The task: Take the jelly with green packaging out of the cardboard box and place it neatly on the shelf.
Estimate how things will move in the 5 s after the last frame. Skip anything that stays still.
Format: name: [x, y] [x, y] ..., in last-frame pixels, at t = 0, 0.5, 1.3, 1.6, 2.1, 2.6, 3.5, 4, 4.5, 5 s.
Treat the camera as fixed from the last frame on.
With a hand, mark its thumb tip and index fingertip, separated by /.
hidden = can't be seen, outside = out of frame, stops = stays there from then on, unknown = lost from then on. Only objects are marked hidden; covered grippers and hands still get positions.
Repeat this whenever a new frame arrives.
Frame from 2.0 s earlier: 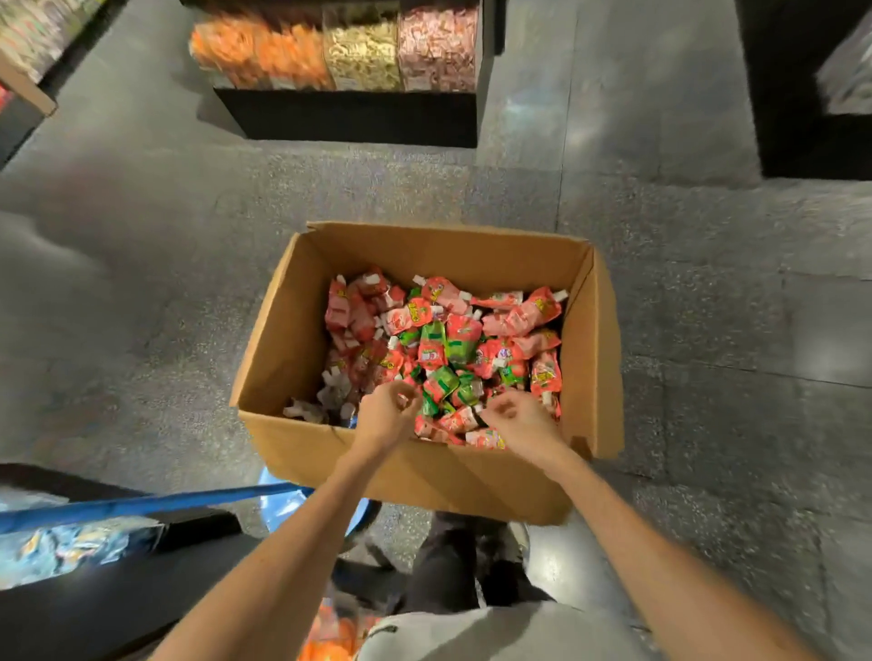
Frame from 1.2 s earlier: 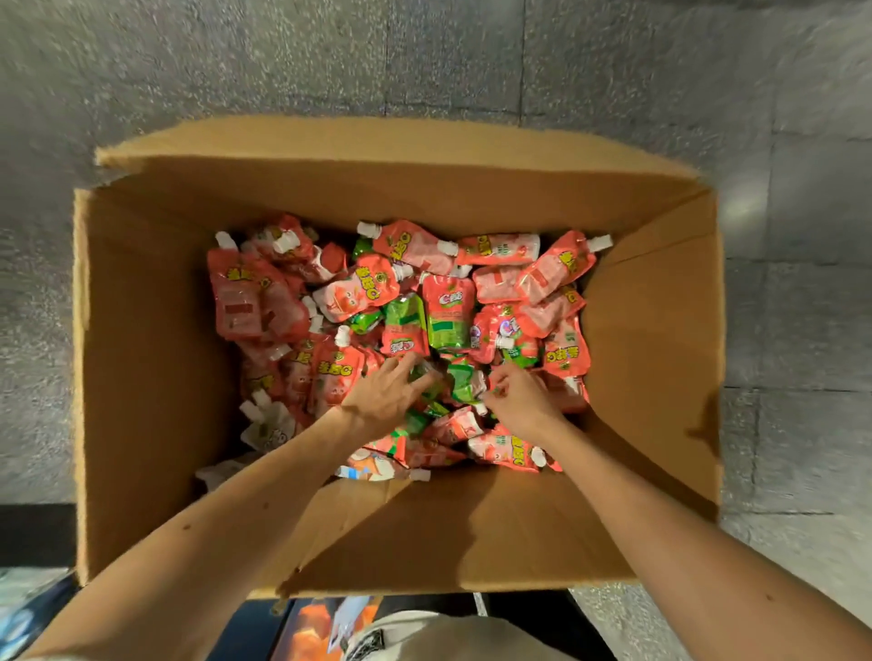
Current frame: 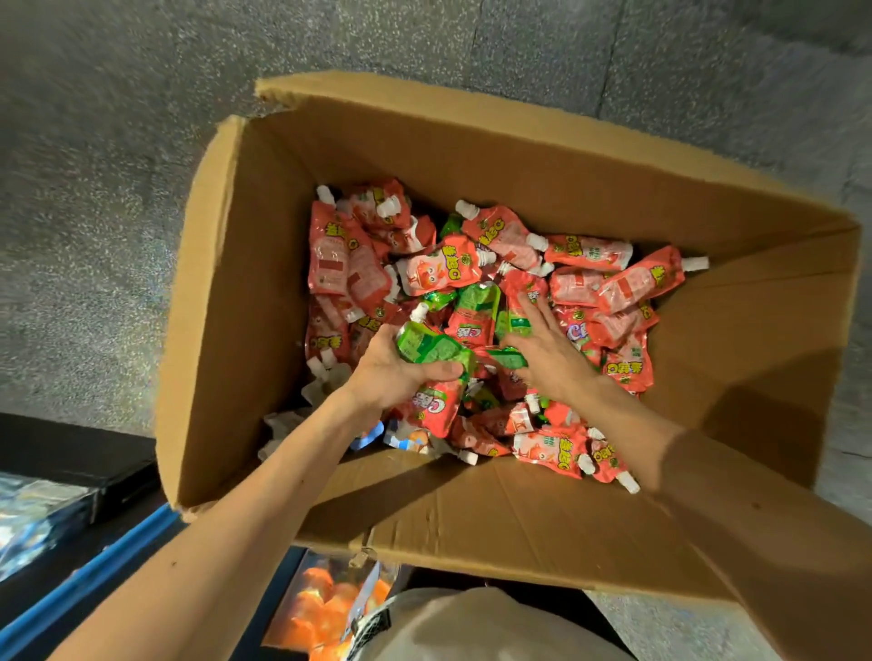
green and red jelly pouch: [518, 307] [549, 338] hidden hidden hidden hidden hidden hidden hidden hidden
left hand: [462, 370]/[420, 335] [443, 349]/[463, 350] unknown
right hand: [524, 366]/[502, 339] [544, 377]/[543, 325] unknown

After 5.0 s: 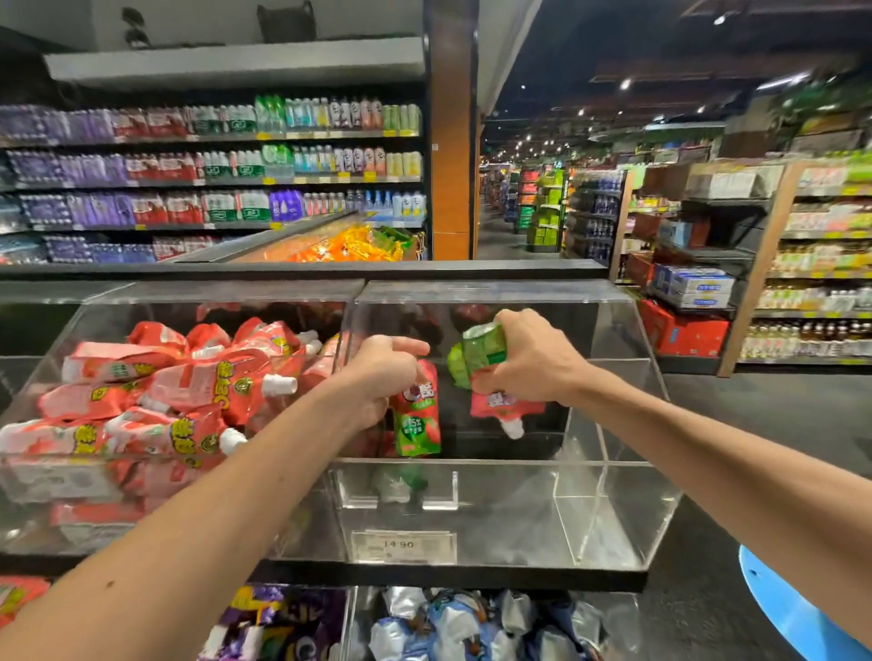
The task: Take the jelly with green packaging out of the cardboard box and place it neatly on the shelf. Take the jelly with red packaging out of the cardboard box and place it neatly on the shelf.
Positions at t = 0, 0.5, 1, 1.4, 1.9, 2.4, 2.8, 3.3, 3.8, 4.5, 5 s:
green and red jelly pouch: [416, 412] [452, 436] [436, 454] [437, 469] [437, 469] [437, 469] [437, 469] hidden hidden hidden hidden
green and red jelly pouch: [493, 375] [506, 427] [490, 450] [497, 466] [480, 475] [480, 474] [493, 469] hidden hidden hidden hidden
green and red jelly pouch: [470, 365] [484, 416] [515, 443] [493, 375] [524, 464] [524, 476] stops
left hand: [422, 378]/[437, 350] [451, 421]/[462, 420] [442, 437]/[444, 414] [512, 450]/[513, 429] [494, 464]/[479, 422] [478, 486]/[473, 448] [474, 349]/[469, 352] outside outside outside outside
right hand: [472, 387]/[492, 348] [500, 441]/[491, 414] [498, 462]/[488, 440] [522, 366]/[501, 351] [501, 434]/[496, 428] [507, 456]/[499, 444] [498, 366]/[473, 357] outside unknown

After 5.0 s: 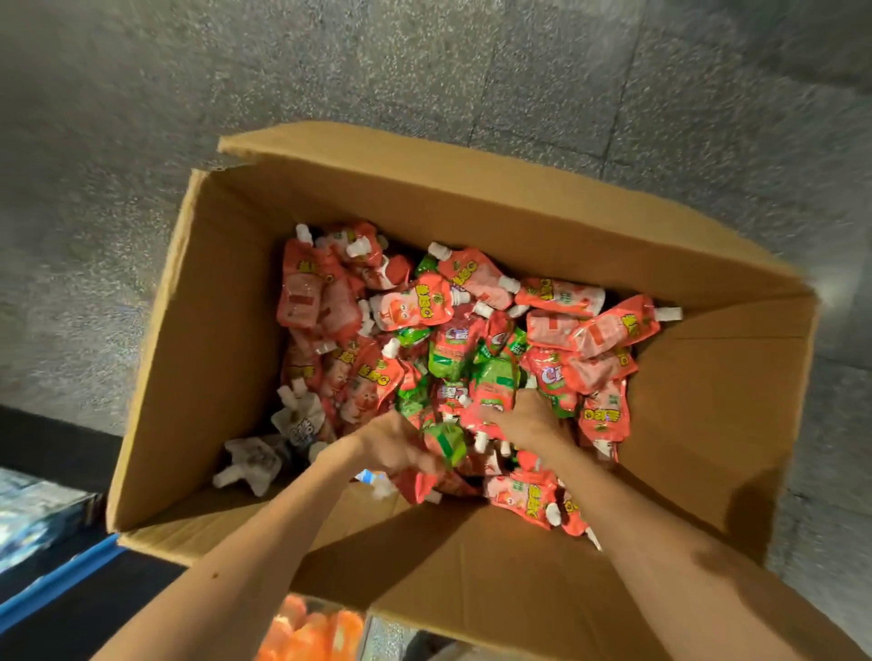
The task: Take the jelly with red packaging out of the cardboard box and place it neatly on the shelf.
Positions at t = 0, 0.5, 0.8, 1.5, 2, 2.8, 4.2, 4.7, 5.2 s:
green and red jelly pouch: [436, 454] [458, 501] [423, 492] outside hidden hidden hidden hidden hidden
green and red jelly pouch: [493, 391] [472, 411] [467, 415] [389, 620] hidden hidden hidden hidden hidden
left hand: [438, 468]/[432, 464] [454, 521]/[435, 495] [427, 514]/[423, 477] outside unknown
right hand: [471, 407]/[504, 423] [469, 428]/[490, 407] [465, 427]/[490, 407] outside/[372, 583] unknown

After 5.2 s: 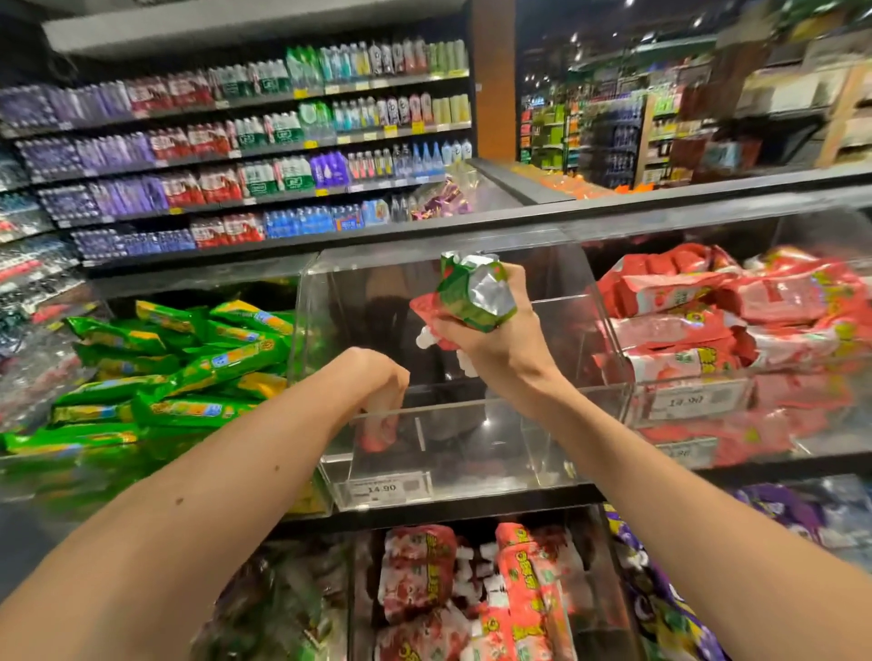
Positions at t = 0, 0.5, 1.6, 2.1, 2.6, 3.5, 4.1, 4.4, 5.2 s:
green and red jelly pouch: [461, 303] [456, 303] outside outside outside outside outside outside outside
green and red jelly pouch: [474, 308] [471, 308] hidden outside outside outside outside outside outside
left hand: [380, 445]/[387, 433] [367, 346]/[384, 335] outside outside outside outside outside outside outside
right hand: [419, 316]/[472, 273] [423, 336]/[461, 290] unknown

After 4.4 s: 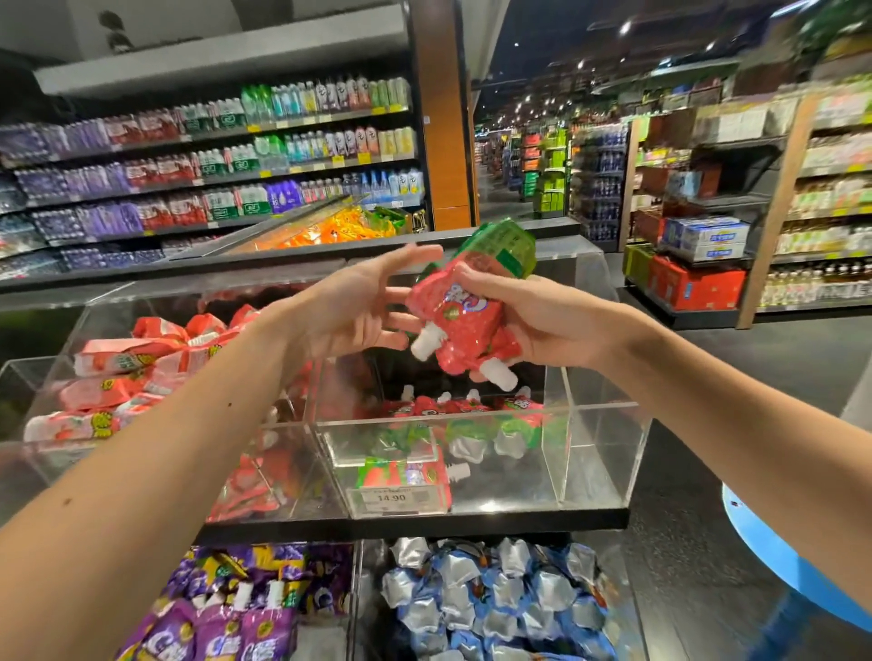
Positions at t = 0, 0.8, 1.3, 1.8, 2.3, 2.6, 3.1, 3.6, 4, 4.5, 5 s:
green and red jelly pouch: [463, 297] [490, 432] [489, 470] stops
green and red jelly pouch: [484, 316] [508, 293] [482, 313] [424, 355] [415, 406] [407, 415] hidden hidden hidden hidden hidden
left hand: [420, 260]/[453, 262] [473, 409]/[464, 419] [441, 421]/[449, 419] [420, 333]/[421, 327] [405, 429]/[403, 387] [389, 419]/[396, 390] [590, 405]/[578, 398] outside outside outside outside
right hand: [457, 276]/[433, 298] [476, 295]/[472, 299] [453, 339]/[470, 332] [406, 387]/[414, 338] [425, 402]/[427, 398] [424, 406]/[416, 410] [580, 449]/[573, 440] outside outside outside outside

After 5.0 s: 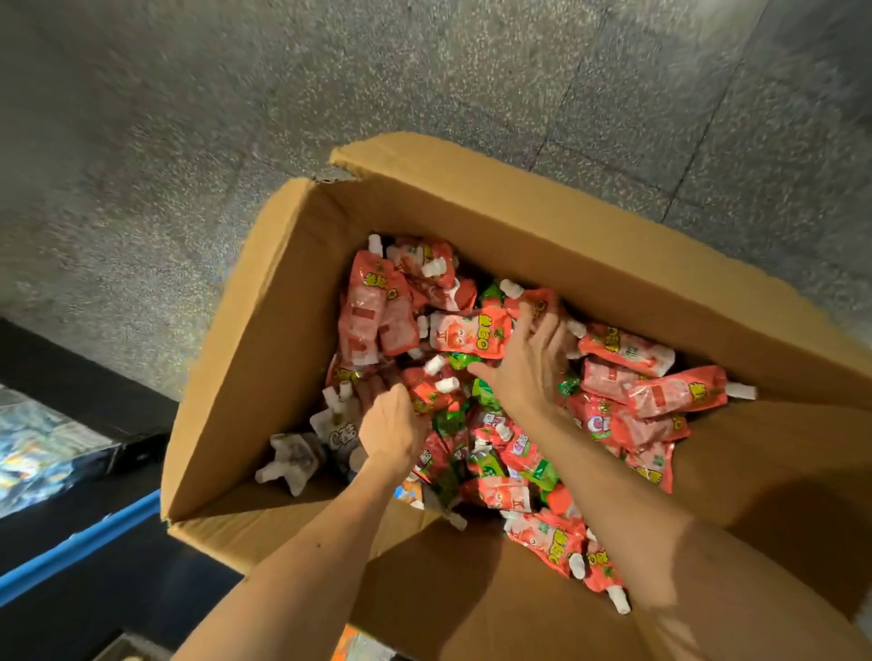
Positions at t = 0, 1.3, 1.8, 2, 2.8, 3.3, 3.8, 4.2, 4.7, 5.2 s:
red jelly pouch: [537, 308] [457, 474] hidden hidden hidden hidden hidden hidden hidden hidden
bunch of red jelly pouches: [388, 393] [314, 566] hidden hidden hidden hidden hidden hidden hidden hidden
left hand: [428, 406]/[400, 403] [319, 557]/[369, 553] unknown
right hand: [470, 365]/[525, 306] [505, 485]/[466, 457] unknown

